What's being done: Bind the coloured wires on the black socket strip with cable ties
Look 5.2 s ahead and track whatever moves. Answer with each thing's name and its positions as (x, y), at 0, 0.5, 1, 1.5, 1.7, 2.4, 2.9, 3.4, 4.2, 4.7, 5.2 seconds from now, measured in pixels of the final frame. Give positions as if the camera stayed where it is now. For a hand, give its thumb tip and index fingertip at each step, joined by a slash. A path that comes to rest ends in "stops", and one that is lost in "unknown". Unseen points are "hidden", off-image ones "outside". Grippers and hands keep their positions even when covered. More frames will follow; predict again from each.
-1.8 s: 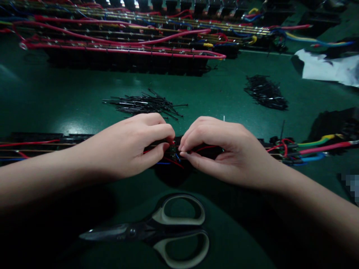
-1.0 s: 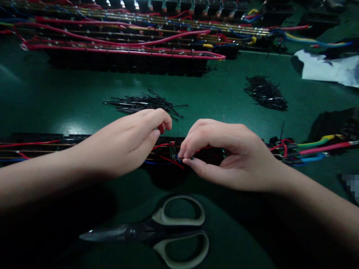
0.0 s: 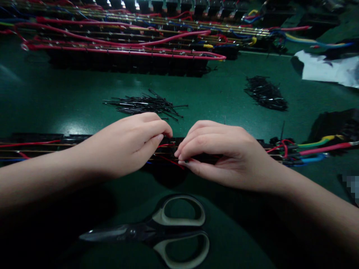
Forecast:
right hand: (185, 157)/(181, 167) (185, 154)/(181, 163) (186, 155)/(182, 165) (187, 154)/(184, 165) (188, 153)/(184, 166) (190, 152)/(183, 163) (188, 152)/(182, 162) stops

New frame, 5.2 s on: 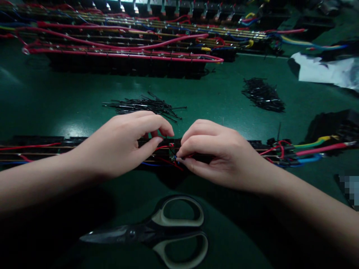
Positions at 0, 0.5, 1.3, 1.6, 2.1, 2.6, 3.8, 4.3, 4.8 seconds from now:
black cable tie: (177, 158) (175, 150) (170, 145) (170, 146) (174, 152) stops
left hand: (158, 136)/(168, 138) (161, 138)/(169, 142) (167, 140)/(170, 140) (167, 142)/(170, 141) (164, 145)/(172, 151) (165, 147)/(172, 154) stops

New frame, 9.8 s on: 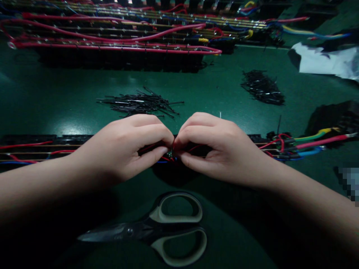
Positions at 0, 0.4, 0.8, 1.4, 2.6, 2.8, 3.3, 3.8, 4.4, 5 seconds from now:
left hand: (165, 143)/(168, 149) (164, 142)/(167, 148) (163, 143)/(168, 150) (163, 143)/(170, 150) (161, 144)/(171, 152) (160, 144)/(170, 153) (163, 147)/(176, 152) (164, 146)/(172, 151) (166, 142)/(169, 148) (166, 141)/(172, 146)

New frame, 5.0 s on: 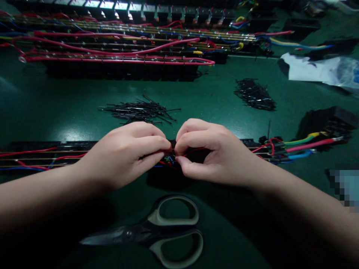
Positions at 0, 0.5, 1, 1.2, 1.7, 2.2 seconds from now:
right hand: (179, 156)/(176, 162) (178, 153)/(174, 156) (181, 149)/(173, 157) (180, 149)/(172, 156) (180, 151)/(172, 158) (180, 151)/(172, 159)

